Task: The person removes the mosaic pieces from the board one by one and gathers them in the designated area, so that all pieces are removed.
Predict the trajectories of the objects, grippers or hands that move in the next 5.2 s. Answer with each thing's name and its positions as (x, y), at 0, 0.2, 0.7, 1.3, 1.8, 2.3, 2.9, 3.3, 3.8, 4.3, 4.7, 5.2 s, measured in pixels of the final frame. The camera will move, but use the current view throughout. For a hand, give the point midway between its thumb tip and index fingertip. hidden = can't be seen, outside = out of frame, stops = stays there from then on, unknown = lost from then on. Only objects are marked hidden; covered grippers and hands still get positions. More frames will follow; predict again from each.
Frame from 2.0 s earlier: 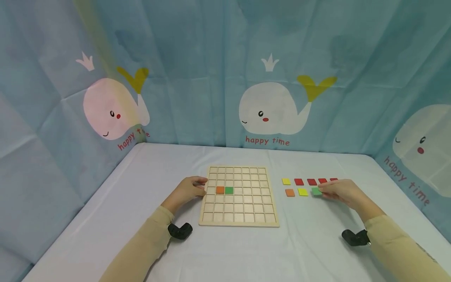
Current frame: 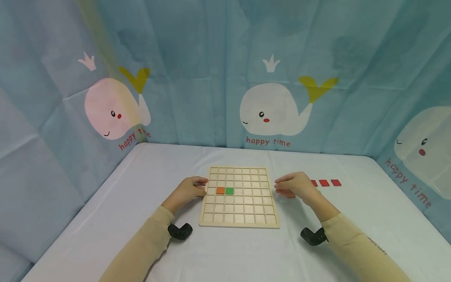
right hand: (272, 185) (264, 185) (253, 187) (239, 189) (233, 187) (228, 190) (227, 190) (227, 190) (226, 189) (227, 189) (229, 189) (236, 189)

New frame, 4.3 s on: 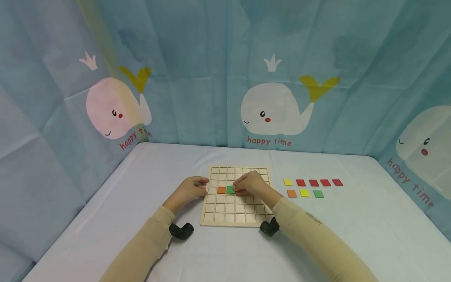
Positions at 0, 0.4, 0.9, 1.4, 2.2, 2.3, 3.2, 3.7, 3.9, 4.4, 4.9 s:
green square tile: (231, 190) (233, 190) (240, 192) (249, 190) (264, 191) (265, 192) (287, 191) (299, 190) (304, 190) (316, 190) (325, 189)
right hand: (228, 189) (230, 189) (237, 189) (247, 188) (261, 189) (263, 189) (285, 190) (298, 189) (303, 188) (316, 188) (326, 187)

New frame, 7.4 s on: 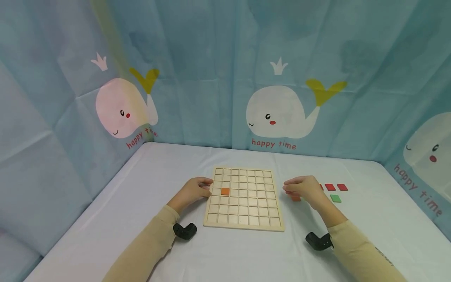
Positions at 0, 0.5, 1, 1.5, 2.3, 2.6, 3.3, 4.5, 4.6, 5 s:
right hand: (281, 188) (255, 183) (234, 184) (224, 190) (223, 191) (223, 193) (222, 190) (225, 186) stops

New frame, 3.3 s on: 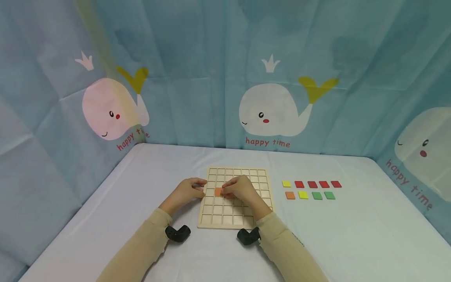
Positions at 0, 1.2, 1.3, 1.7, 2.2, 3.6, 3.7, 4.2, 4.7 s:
orange square tile: (218, 191) (222, 188) (221, 189) (222, 189) (227, 186) (284, 186) (287, 185) (300, 184) (315, 184)
right hand: (216, 191) (219, 186) (219, 187) (220, 187) (224, 184) (283, 185) (287, 184) (301, 183) (315, 182)

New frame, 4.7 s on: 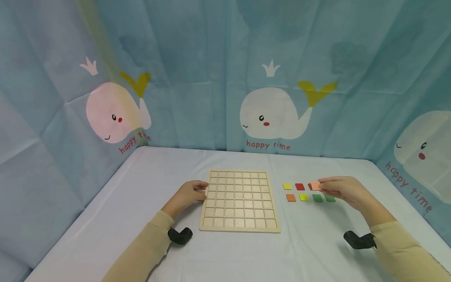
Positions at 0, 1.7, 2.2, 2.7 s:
orange square tile: (316, 186) hidden hidden (344, 197)

